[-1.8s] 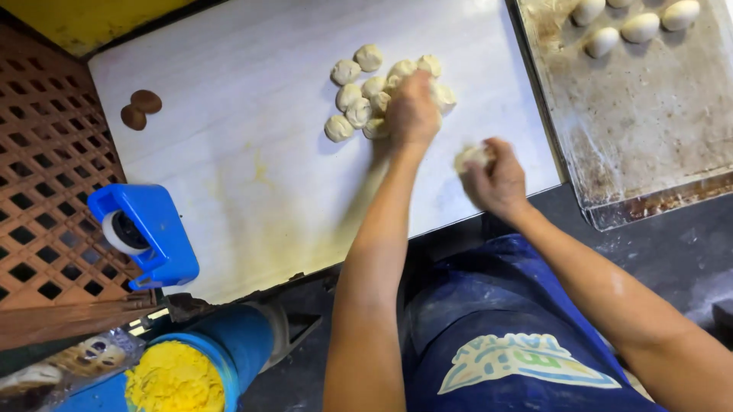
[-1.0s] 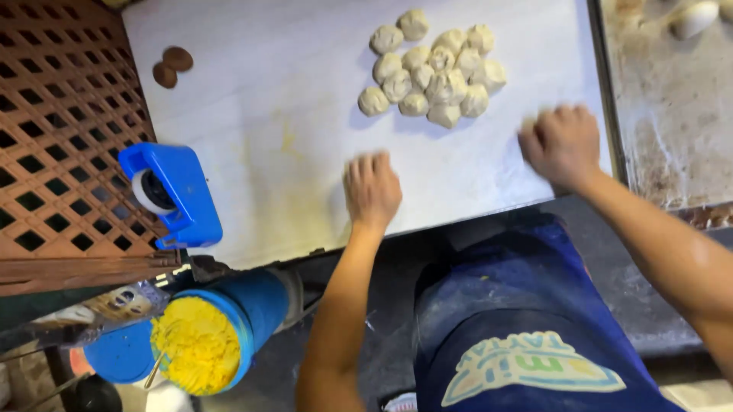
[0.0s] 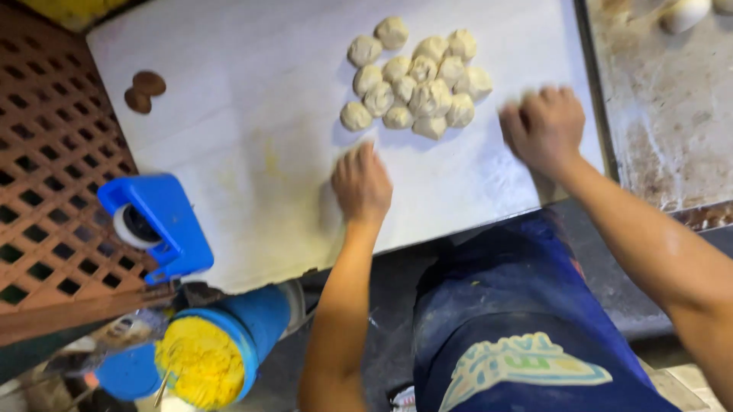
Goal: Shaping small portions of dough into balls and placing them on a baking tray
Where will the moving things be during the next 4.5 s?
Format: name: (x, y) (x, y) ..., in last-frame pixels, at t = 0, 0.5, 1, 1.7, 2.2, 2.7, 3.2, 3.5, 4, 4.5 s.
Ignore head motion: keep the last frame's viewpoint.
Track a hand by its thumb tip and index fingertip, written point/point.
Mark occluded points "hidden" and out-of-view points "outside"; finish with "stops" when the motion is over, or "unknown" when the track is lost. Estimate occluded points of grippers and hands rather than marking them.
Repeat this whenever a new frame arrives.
pale dough ball: hidden hidden hidden (515, 144) (485, 158) (722, 91) (712, 88) outside stops
pale dough ball: hidden hidden hidden hidden (410, 182) (661, 144) (696, 95) stops
pale dough ball: (474, 82) (474, 82) (474, 82) (474, 82) (474, 82) (474, 82) (474, 82) (474, 82) (474, 82) (559, 150)
left hand: (374, 153)/(370, 145) (377, 148)/(375, 138) (388, 142)/(383, 132) (392, 191)/(390, 177) (429, 174)/(425, 162) (700, 147)/(700, 113) (719, 123)/(731, 58) (508, 197)/(505, 183) (350, 116)/(345, 118) (358, 196)/(360, 206)
right hand: (508, 107)/(531, 120) (500, 99)/(526, 111) (494, 101)/(529, 112) (499, 165)/(520, 165) (501, 179)/(504, 165) outside outside (519, 113)/(519, 97) (529, 134)/(542, 105) (562, 150)/(583, 128)

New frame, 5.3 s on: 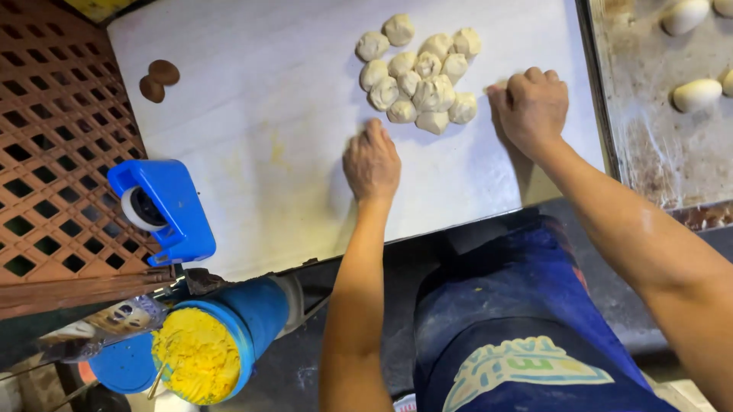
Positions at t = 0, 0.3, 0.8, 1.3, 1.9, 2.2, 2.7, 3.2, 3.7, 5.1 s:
pale dough ball: hidden hidden (535, 134) (536, 138) (518, 120) (509, 111) (506, 109) (579, 129) (674, 155) outside
pale dough ball: hidden hidden hidden hidden hidden hidden hidden hidden (555, 176) (692, 101)
left hand: (383, 133)/(379, 126) (353, 166)/(348, 154) (360, 193)/(359, 184) (367, 200)/(366, 190) (350, 168)/(351, 156) (370, 147)/(364, 131) (375, 145)/(370, 136) (385, 120)/(383, 116) (570, 192)/(574, 163) (627, 134)/(637, 85)
right hand: (493, 85)/(517, 98) (526, 111)/(549, 126) (522, 141)/(544, 151) (516, 159)/(541, 155) (522, 111)/(551, 126) (494, 126)/(521, 124) (494, 127)/(519, 126) (503, 109)/(511, 101) (639, 171)/(652, 142) (705, 130)/outside

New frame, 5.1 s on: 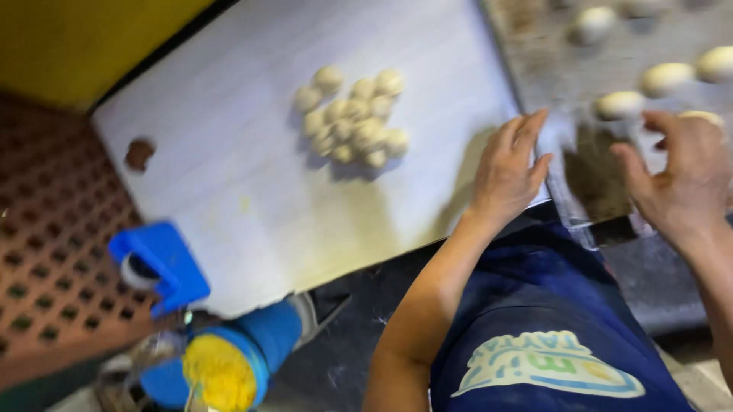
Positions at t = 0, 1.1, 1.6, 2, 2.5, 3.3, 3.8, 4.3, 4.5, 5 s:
pale dough ball: (395, 142) (457, 173) (418, 119) (436, 116) hidden hidden hidden (451, 106) (487, 135) (493, 142)
left hand: (548, 155)/(542, 112) (336, 133)/(343, 125) (307, 186)/(305, 189) (311, 182)/(304, 174) (301, 171)/(294, 161) (310, 208)/(305, 194) (307, 192)/(304, 178) (310, 176)/(304, 167) (297, 219)/(298, 210) (299, 217)/(299, 208)
right hand: (620, 145)/(648, 120) (451, 181)/(451, 168) (411, 120)/(431, 129) (422, 120)/(446, 128) (412, 107)/(438, 116) (423, 160)/(442, 155) (410, 142)/(436, 137) (415, 129)/(440, 127) (445, 144)/(466, 154) (446, 168)/(465, 168)

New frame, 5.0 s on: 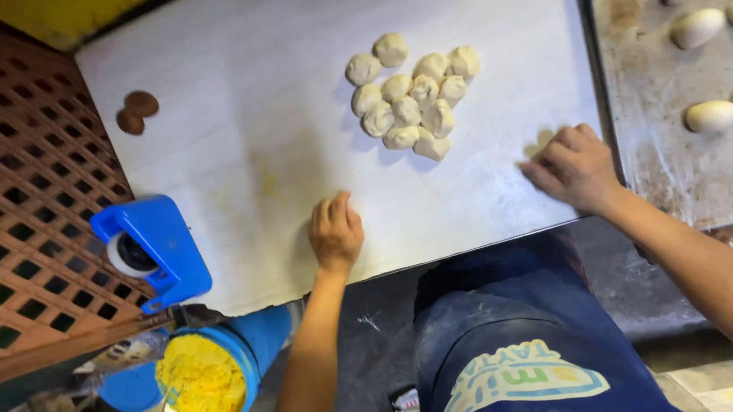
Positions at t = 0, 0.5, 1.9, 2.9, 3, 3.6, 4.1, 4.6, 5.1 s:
pale dough ball: (542, 142) (481, 129) (602, 154) (635, 144) (635, 144) (635, 144) (635, 144) hidden hidden
pale dough ball: hidden (356, 169) (561, 169) (592, 159) (592, 159) (592, 159) (592, 159) hidden hidden
pale dough ball: (463, 62) (463, 62) (463, 62) (463, 62) (463, 62) (463, 62) (463, 62) (463, 62) (474, 51)
metal baking tray: (676, 97) (676, 97) (676, 97) outside (732, 58) outside outside hidden hidden
metal baking tray: hidden hidden hidden hidden hidden (692, 74) (692, 74) (722, 77) (652, 95)
left hand: (348, 203)/(348, 193) (387, 183)/(378, 162) outside (635, 191)/(620, 180) (612, 188)/(602, 175) outside outside (579, 198)/(567, 189) (397, 195)/(390, 198)
right hand: (526, 161)/(549, 163) (507, 166)/(506, 146) outside outside outside outside outside outside (497, 52)/(486, 32)

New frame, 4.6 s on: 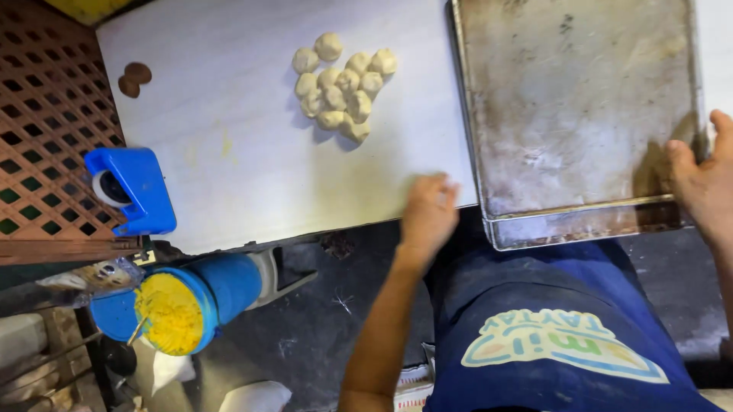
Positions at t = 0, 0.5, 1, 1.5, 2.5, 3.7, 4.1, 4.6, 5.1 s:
pale dough ball: (384, 62) (387, 57) (366, 71) (383, 187) hidden hidden hidden hidden hidden
pale dough ball: (359, 64) (359, 64) (368, 126) (375, 178) hidden hidden hidden hidden hidden
metal baking tray: (578, 97) (527, 115) stops
left hand: (454, 187)/(450, 180) (311, 167)/(308, 170) (315, 169)/(310, 171) (350, 181)/(353, 170) (298, 128)/(288, 114) (283, 107)/(277, 101) (267, 158)/(266, 147) (262, 164)/(264, 153) (261, 173)/(265, 162)
right hand: (676, 144)/(715, 115) (391, 59)/(384, 42) (352, 77)/(368, 60) (349, 196)/(367, 180) (396, 83)/(411, 96) (388, 81)/(404, 93) (401, 126)/(419, 136) (404, 141)/(424, 154) (405, 149)/(426, 162)

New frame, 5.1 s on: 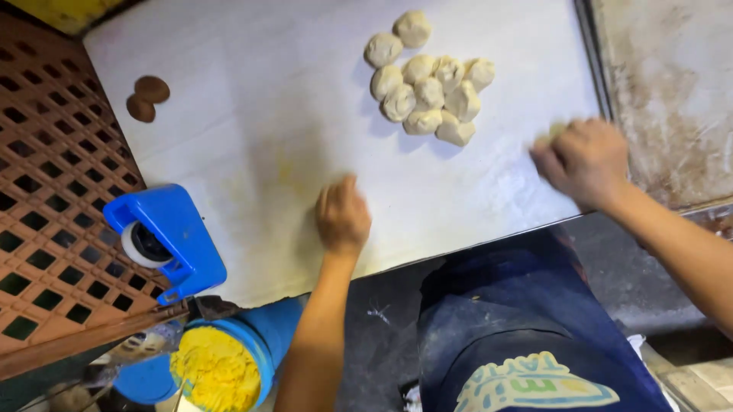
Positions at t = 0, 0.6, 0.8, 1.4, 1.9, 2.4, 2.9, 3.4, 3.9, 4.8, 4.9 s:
pale dough ball: hidden hidden (546, 151) (552, 178) hidden hidden hidden hidden hidden hidden hidden
pale dough ball: hidden hidden hidden (408, 201) outside hidden hidden hidden hidden hidden hidden
pale dough ball: (412, 29) (412, 29) (412, 29) (412, 29) (412, 29) (412, 29) (466, 83) (521, 138) hidden hidden hidden
pale dough ball: (383, 49) (383, 49) (383, 49) (383, 49) (383, 49) (383, 49) (383, 49) (392, 15) hidden hidden hidden
left hand: (349, 191)/(354, 176) (388, 127)/(380, 113) (374, 194)/(367, 179) (415, 208)/(409, 179) outside (697, 21)/outside (449, 157)/(454, 148) (390, 17)/(388, 3) (362, 154)/(358, 159) (364, 197)/(361, 184) (365, 159)/(359, 146)
right hand: (535, 142)/(566, 155) (503, 111)/(537, 121) (523, 175)/(547, 174) (556, 194)/(549, 165) unknown

